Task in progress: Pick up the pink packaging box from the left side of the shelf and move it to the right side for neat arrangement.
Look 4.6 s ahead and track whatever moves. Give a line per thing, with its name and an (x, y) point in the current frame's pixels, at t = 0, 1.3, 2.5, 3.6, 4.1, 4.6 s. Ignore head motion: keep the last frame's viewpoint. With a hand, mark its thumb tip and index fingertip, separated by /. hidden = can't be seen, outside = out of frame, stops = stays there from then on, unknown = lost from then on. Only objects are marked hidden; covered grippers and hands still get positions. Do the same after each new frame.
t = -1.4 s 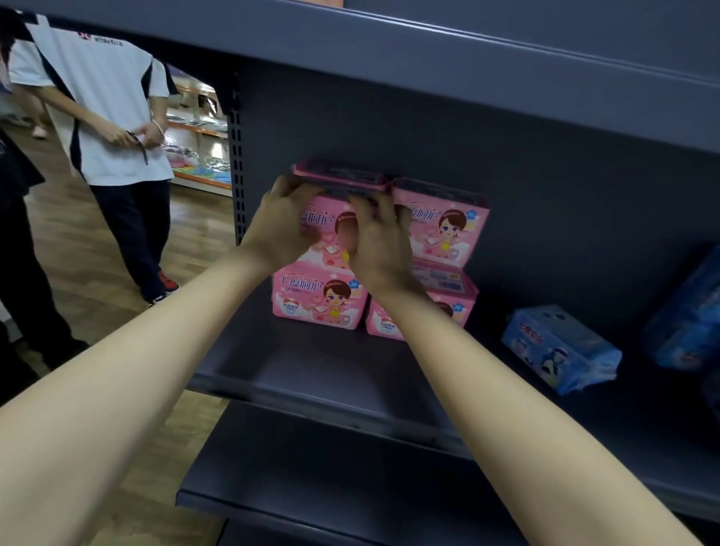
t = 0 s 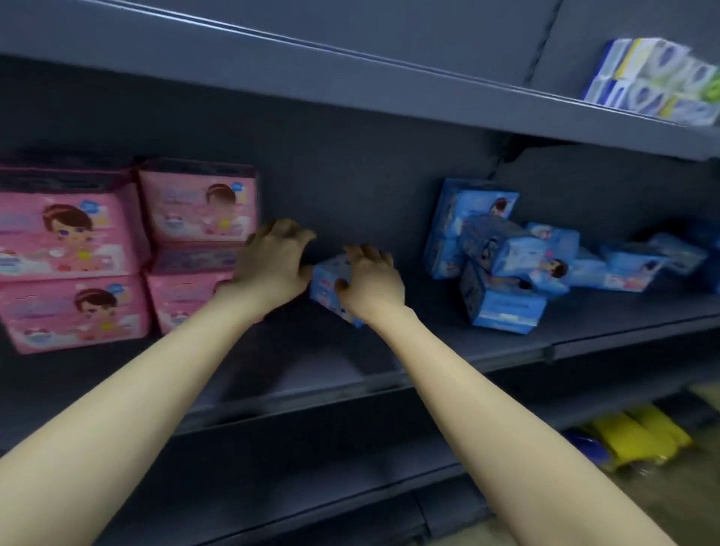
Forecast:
left hand: (307, 263)/(310, 230) outside outside outside outside outside
right hand: (340, 275)/(347, 241) outside outside outside outside outside

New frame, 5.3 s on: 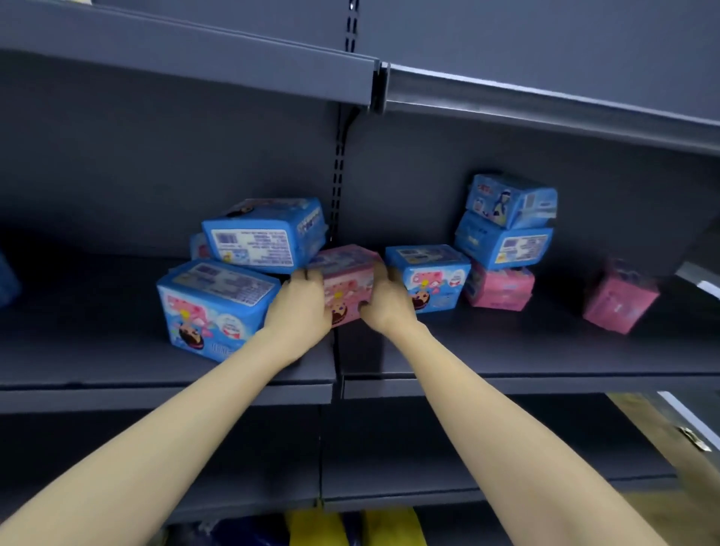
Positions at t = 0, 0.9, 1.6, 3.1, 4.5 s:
pink sanitary pad pack with cartoon girl: (344, 284) (347, 297) (385, 319) (401, 323) (418, 334)
left hand: (322, 304)/(313, 279) (322, 309)/(311, 275) (355, 324)/(348, 273) (380, 323)/(380, 298) (403, 331)/(396, 279)
right hand: (361, 301)/(376, 258) (371, 297)/(382, 264) (401, 318)/(419, 281) (393, 302)/(414, 293) (439, 338)/(424, 287)

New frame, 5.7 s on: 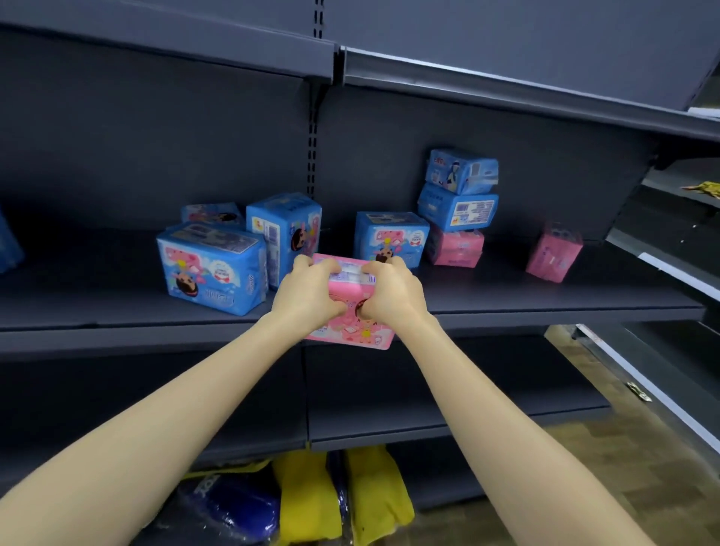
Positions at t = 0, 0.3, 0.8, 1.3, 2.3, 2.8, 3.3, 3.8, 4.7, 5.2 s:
pink sanitary pad pack with cartoon girl: (352, 303) (307, 343) (27, 477) outside outside hidden hidden hidden hidden hidden
left hand: (344, 305)/(336, 262) (296, 353)/(283, 302) outside outside unknown
right hand: (362, 307)/(363, 269) (317, 350)/(329, 322) (49, 483)/(77, 421) outside outside unknown

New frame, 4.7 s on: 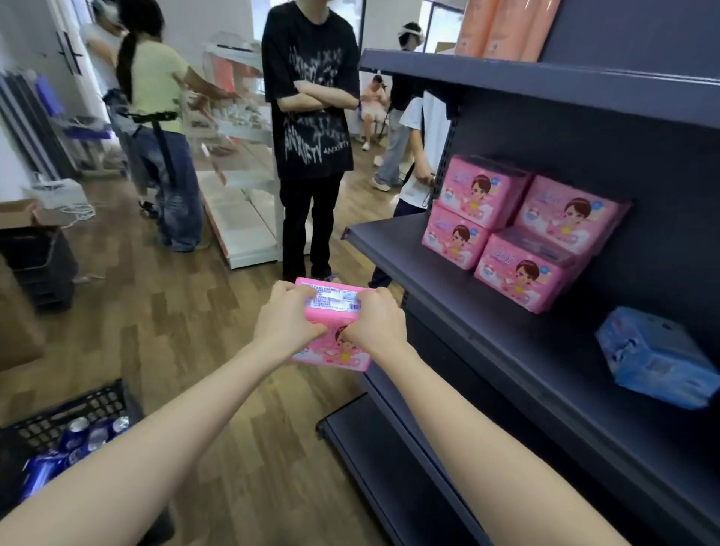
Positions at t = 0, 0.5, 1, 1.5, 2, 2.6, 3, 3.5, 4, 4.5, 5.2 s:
pink sanitary pad pack with cartoon girl: (332, 324) (399, 263) (497, 244) (547, 227) (546, 222) (541, 224) (544, 224) (544, 223) (547, 219) (541, 214) hidden
left hand: (327, 328)/(315, 290) (394, 258)/(387, 224) (494, 234)/(492, 204) (541, 219)/(547, 185) (542, 215)/(552, 187) (534, 220)/(547, 186) (532, 221)/(550, 187) (534, 220)/(553, 184) (537, 219)/(558, 204) (668, 334)/(697, 333) unknown
right hand: (347, 328)/(356, 307) (410, 270)/(425, 253) (514, 241)/(526, 220) (567, 222)/(584, 202) (564, 221)/(578, 205) (551, 234)/(574, 200) (553, 231)/(576, 198) (554, 230)/(576, 198) (557, 230)/(595, 194) (713, 351)/outside unknown

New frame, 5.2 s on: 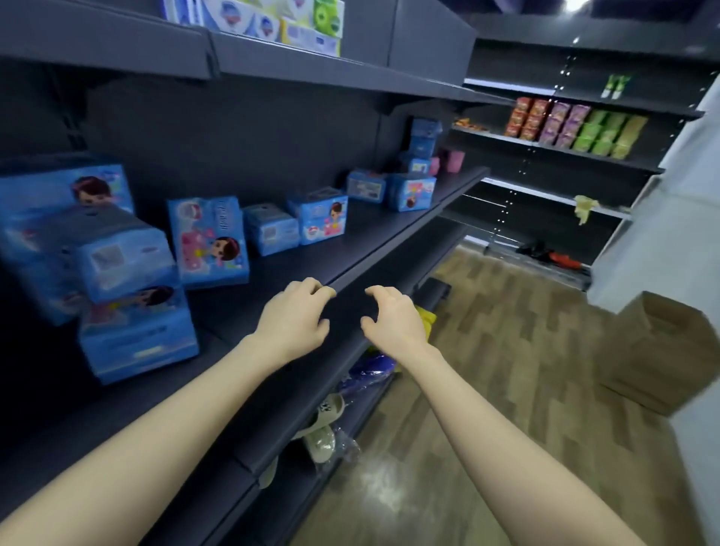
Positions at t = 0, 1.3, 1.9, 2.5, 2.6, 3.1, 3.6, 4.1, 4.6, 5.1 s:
left hand: (328, 311)/(333, 284) (481, 265)/(485, 254) (500, 261)/(503, 254) (529, 238)/(529, 231) (526, 239)/(525, 233) (514, 214)/(513, 210) (498, 203)/(497, 198) (494, 188)/(492, 183) (481, 175)/(476, 171) (463, 166)/(458, 165)
right hand: (365, 314)/(367, 284) (501, 278)/(508, 269) (527, 268)/(532, 263) (555, 241)/(556, 237) (551, 242)/(551, 238) (531, 221)/(531, 215) (510, 206)/(510, 201) (503, 191)/(501, 187) (487, 178)/(484, 173) (471, 170)/(466, 165)

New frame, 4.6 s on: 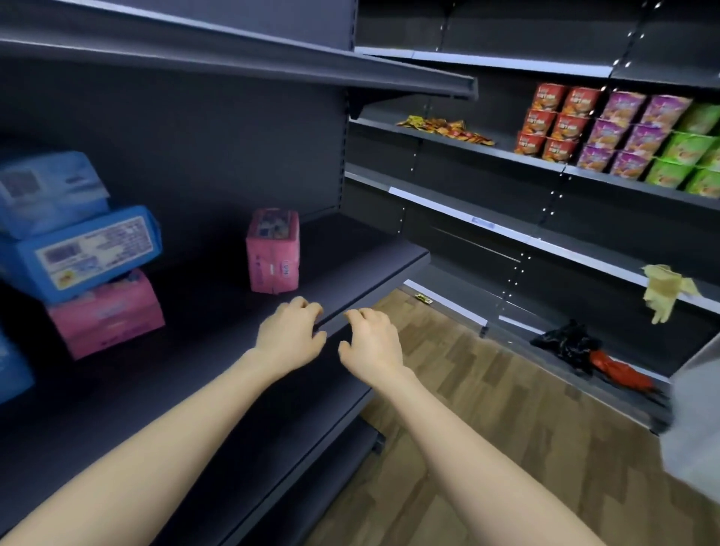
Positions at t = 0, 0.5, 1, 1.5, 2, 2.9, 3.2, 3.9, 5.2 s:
pink sanitary pad pack with cartoon girl: (273, 250) (273, 250) (275, 244) (283, 247) (279, 255) (279, 256) (281, 256) (259, 255) hidden
left hand: (325, 326)/(320, 303) (275, 291)/(271, 280) (268, 269)/(257, 242) (272, 280)/(281, 247) (250, 265)/(240, 233) (269, 256)/(247, 221) (269, 258)/(256, 221) (248, 255)/(235, 219) unknown
right hand: (346, 337)/(347, 310) (301, 302)/(300, 278) (268, 278)/(280, 230) (275, 264)/(299, 235) (294, 266)/(301, 237) (283, 250)/(297, 226) (282, 253)/(294, 230) (275, 251)/(275, 223) unknown

